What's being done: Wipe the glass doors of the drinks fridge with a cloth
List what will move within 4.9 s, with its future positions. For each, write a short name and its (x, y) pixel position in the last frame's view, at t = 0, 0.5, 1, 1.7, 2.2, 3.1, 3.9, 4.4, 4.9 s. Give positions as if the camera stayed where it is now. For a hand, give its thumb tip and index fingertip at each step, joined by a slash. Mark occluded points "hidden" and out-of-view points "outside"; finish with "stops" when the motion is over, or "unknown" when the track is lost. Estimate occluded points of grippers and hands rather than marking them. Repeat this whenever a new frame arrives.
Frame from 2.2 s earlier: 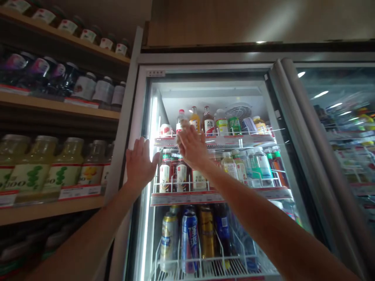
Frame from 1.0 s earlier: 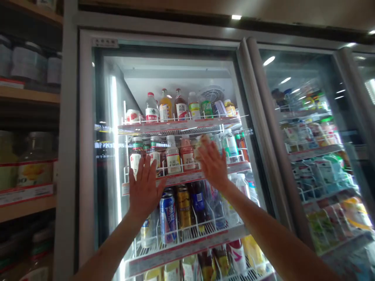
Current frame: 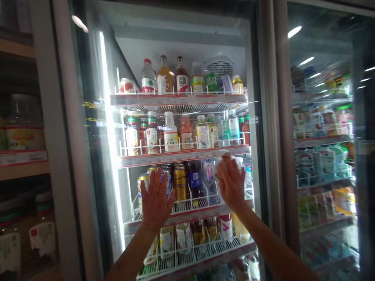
small pale wiping cloth: (224, 165) (253, 186) (214, 222) (190, 237) (168, 203) (119, 179) (139, 164) (234, 133) (211, 146)
left hand: (173, 189)/(167, 173) (177, 199)/(173, 184) (172, 225)/(172, 211) (150, 236)/(145, 218) (133, 234)/(128, 216) (93, 228)/(82, 208) (105, 168)/(93, 148) (131, 157)/(117, 139) (131, 157)/(116, 139)
right hand: (222, 176)/(221, 162) (240, 194)/(248, 180) (226, 224)/(221, 212) (198, 237)/(182, 238) (175, 226)/(163, 216) (127, 205)/(112, 196) (149, 168)/(132, 158) (221, 146)/(228, 130) (221, 150)/(218, 135)

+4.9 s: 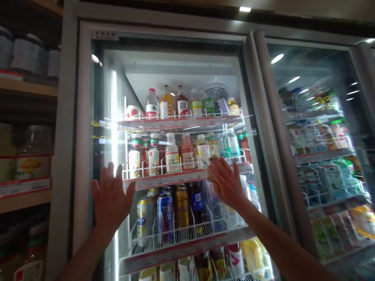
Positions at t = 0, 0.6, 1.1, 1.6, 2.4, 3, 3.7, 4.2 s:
small pale wiping cloth: (213, 168) (219, 139) (187, 143) (229, 119) (196, 114) (199, 104) (127, 115) (104, 192)
left hand: (135, 183)/(121, 165) (140, 168)/(128, 153) (139, 168)/(127, 154) (138, 155)/(127, 142) (132, 144)/(119, 130) (122, 140)/(112, 127) (92, 160)/(83, 141) (92, 180)/(84, 159)
right hand: (224, 172)/(220, 157) (215, 151)/(215, 136) (193, 155)/(185, 143) (214, 132)/(217, 119) (208, 121)/(203, 111) (184, 120)/(184, 107) (123, 134)/(118, 122) (122, 194)/(103, 190)

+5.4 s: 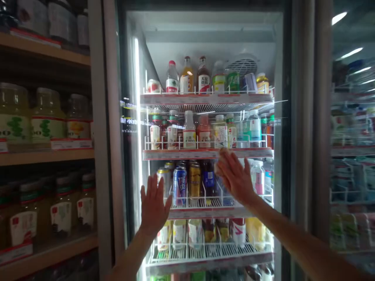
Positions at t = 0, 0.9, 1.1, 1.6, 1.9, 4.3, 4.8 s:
small pale wiping cloth: (222, 161) (246, 219) (227, 169) (180, 200) (169, 177) (132, 136) (247, 166)
left hand: (170, 195)/(165, 180) (184, 218)/(181, 203) (178, 219)/(174, 203) (154, 213)/(149, 196) (171, 218)/(166, 195) (174, 154)/(162, 138) (238, 170)/(243, 152)
right hand: (221, 184)/(215, 171) (252, 216)/(241, 206) (229, 195)/(223, 182) (187, 209)/(175, 202) (174, 196)/(165, 185) (260, 184)/(264, 168) (276, 180)/(283, 164)

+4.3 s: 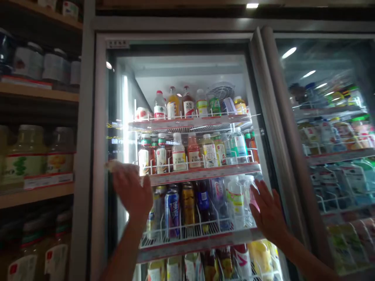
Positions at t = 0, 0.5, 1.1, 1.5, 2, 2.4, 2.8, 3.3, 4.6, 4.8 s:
small pale wiping cloth: (118, 169) (237, 187) (264, 151) (265, 168) (267, 165) (283, 173) (283, 171) (274, 177) (261, 175) (205, 153)
left hand: (164, 182)/(150, 167) (229, 192)/(231, 173) (272, 176)/(268, 159) (260, 169)/(267, 164) (280, 181)/(279, 161) (288, 184)/(296, 170) (287, 187)/(303, 173) (281, 190)/(282, 171) (257, 184)/(258, 165) (233, 172)/(228, 154)
right hand: (253, 204)/(253, 187) (268, 199)/(269, 182) (305, 204)/(309, 184) (318, 209)/(318, 188) (312, 211)/(306, 191) (310, 197)/(305, 176) (308, 198)/(302, 178) (308, 194)/(301, 174) (281, 192)/(284, 173) (274, 189)/(277, 171)

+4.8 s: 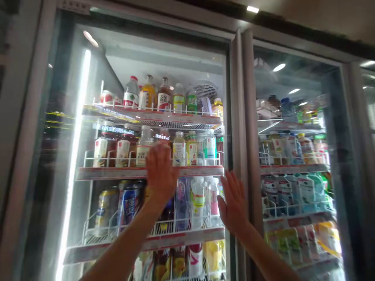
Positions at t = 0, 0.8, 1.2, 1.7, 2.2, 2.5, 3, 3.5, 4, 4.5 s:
small pale wiping cloth: (159, 151) (175, 188) (144, 175) (135, 179) (145, 177) (154, 192) (97, 196) (171, 227) (201, 196) (219, 253)
left hand: (186, 175)/(182, 156) (171, 196)/(169, 174) (158, 190)/(153, 170) (148, 196)/(143, 176) (156, 191)/(152, 172) (156, 206)/(154, 186) (134, 211)/(125, 194) (170, 239)/(177, 216) (205, 236)/(211, 215) (216, 254)/(230, 236)
right hand: (220, 196)/(223, 179) (201, 189)/(203, 174) (197, 192)/(198, 175) (192, 191)/(192, 175) (199, 193)/(201, 177) (197, 199)/(197, 184) (199, 207)/(200, 190) (205, 214)/(205, 196) (229, 241)/(228, 222) (244, 247)/(241, 225)

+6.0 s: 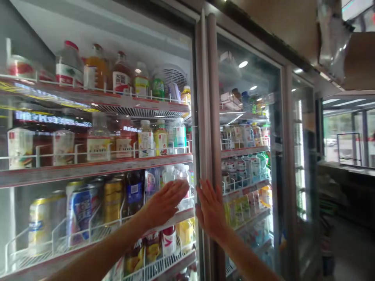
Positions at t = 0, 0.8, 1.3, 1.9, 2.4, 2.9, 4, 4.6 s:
small pale wiping cloth: (181, 187) (76, 160) outside (40, 215) (79, 250) (111, 132) (163, 128) (126, 158)
left hand: (179, 195)/(187, 178) (118, 187)/(114, 165) (23, 206)/(0, 180) (55, 235)/(47, 211) (68, 265)/(70, 242) (143, 166)/(140, 146) (180, 159)/(184, 140) (125, 190)/(124, 164)
right hand: (199, 202)/(196, 184) (167, 192)/(165, 175) (127, 194)/(118, 177) (124, 203)/(114, 186) (150, 214)/(142, 199) (182, 188)/(183, 171) (202, 180)/(201, 161) (125, 186)/(126, 162)

